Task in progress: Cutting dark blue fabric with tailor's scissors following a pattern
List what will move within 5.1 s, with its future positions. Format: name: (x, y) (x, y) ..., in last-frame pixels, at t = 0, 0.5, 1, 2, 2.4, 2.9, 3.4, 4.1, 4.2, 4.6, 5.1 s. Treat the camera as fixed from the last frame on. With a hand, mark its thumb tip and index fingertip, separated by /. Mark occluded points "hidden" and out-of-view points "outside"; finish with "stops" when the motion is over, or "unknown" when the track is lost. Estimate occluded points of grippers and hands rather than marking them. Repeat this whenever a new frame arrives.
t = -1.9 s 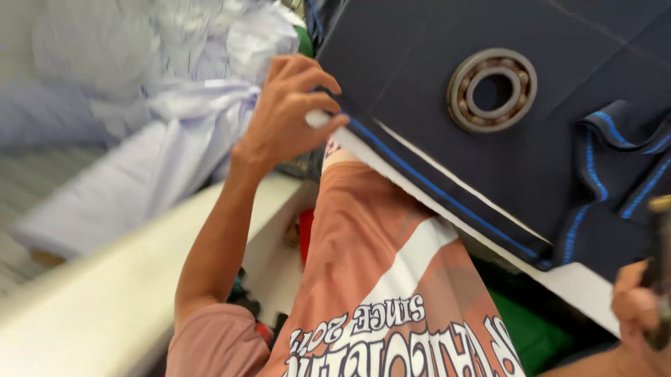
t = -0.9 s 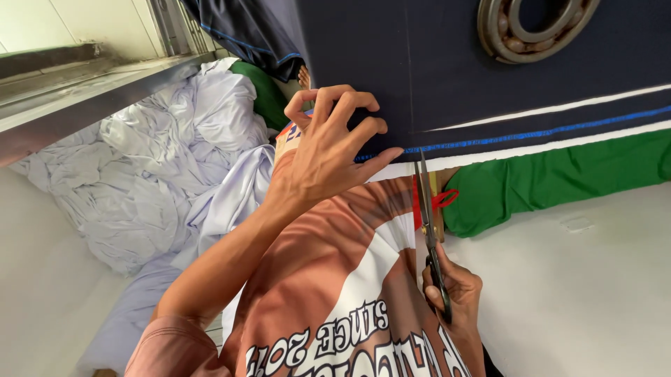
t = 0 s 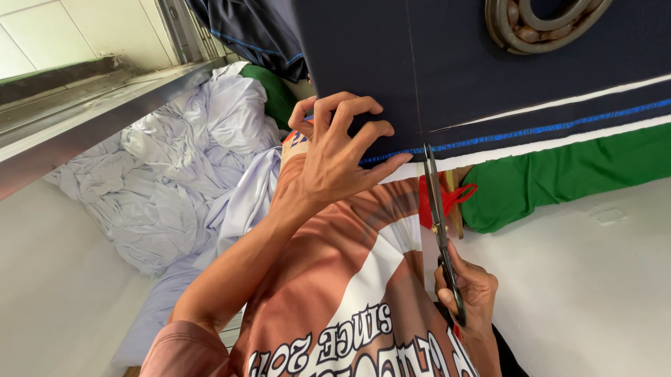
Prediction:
black-handled tailor's scissors: (440, 231) (435, 212) (436, 207) (436, 188) (435, 177) (435, 163) (438, 144) (433, 108) (432, 107) (431, 86) (434, 93)
right hand: (438, 290)/(451, 241) (425, 270)/(444, 224) (430, 266)/(446, 219) (430, 249)/(446, 199) (428, 240)/(446, 190) (430, 230)/(443, 182) (435, 214)/(446, 164) (429, 183)/(442, 132) (429, 183)/(443, 131) (429, 165)/(442, 112) (439, 176)/(446, 119)

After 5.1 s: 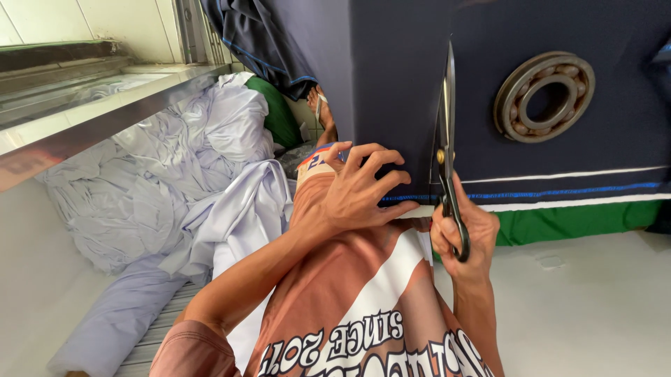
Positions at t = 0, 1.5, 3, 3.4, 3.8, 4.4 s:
black-handled tailor's scissors: (447, 156) (443, 127) (659, 85) (666, 89) (651, 91) outside
left hand: (417, 199)/(403, 183) (421, 199)/(405, 180) (425, 181)/(419, 177) (428, 179)/(423, 179) (422, 185)/(421, 182) (592, 192)/(576, 188)
right hand: (443, 223)/(452, 178) (430, 188)/(450, 148) (586, 152)/(632, 129) (592, 156)/(632, 136) (585, 162)/(625, 147) (636, 200)/outside

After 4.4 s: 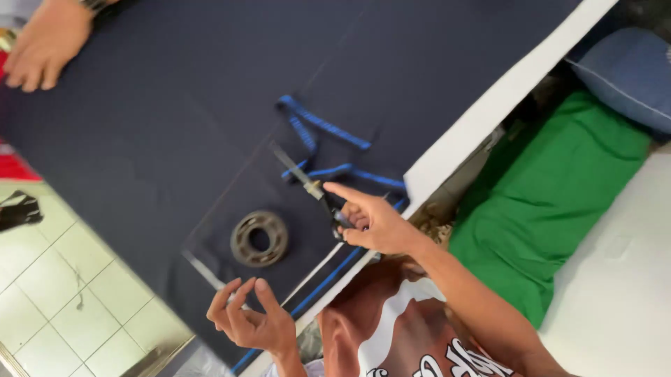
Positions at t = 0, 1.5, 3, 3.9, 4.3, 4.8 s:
black-handled tailor's scissors: (316, 191) (661, 16) outside outside outside outside
left hand: (258, 277)/(256, 279) outside outside outside outside outside
right hand: (347, 232)/(329, 182) outside outside outside outside outside

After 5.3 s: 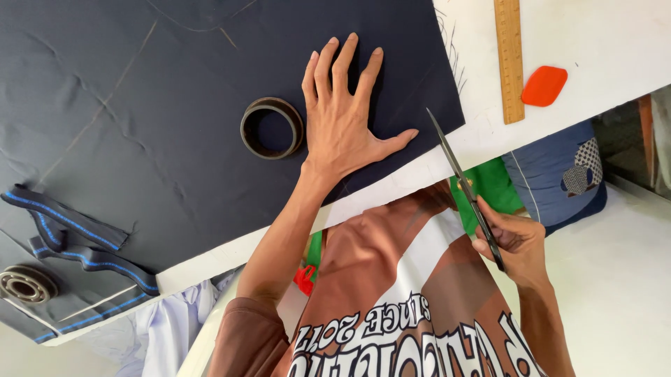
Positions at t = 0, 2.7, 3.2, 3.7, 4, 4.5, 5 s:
black-handled tailor's scissors: (464, 184) hidden hidden hidden (471, 171) (457, 156) (455, 161)

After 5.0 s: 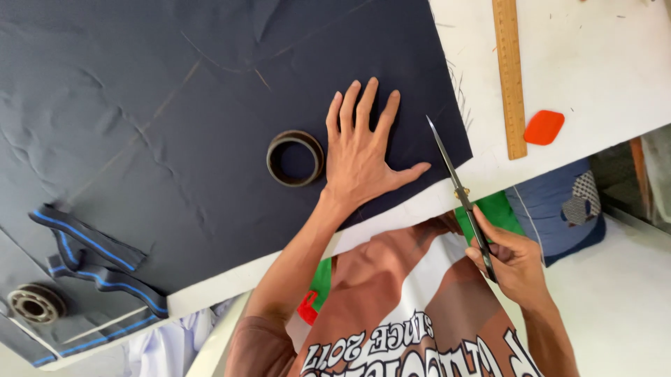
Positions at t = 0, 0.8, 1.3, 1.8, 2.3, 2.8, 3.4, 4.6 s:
black-handled tailor's scissors: (461, 194) (457, 186) (452, 176) (449, 168) (444, 159) (441, 147) (434, 132) (425, 113)
right hand: (470, 252)/(478, 212) (461, 244)/(471, 201) (455, 233)/(465, 191) (450, 226)/(462, 182) (444, 216)/(457, 171) (443, 205)/(455, 158) (439, 195)/(452, 147) (429, 176)/(443, 130)

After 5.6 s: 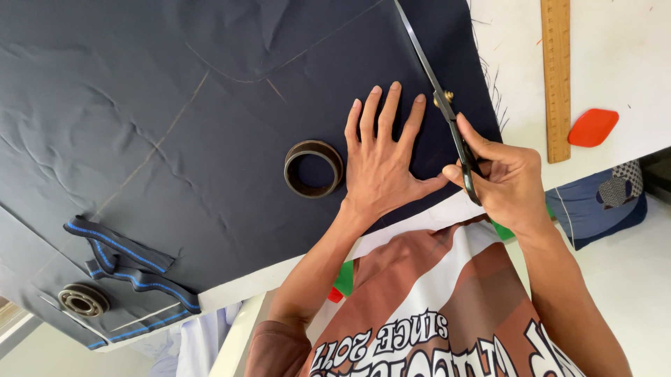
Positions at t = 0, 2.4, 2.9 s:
left hand: (456, 164)/(422, 98) (601, 371)/(602, 311) unknown

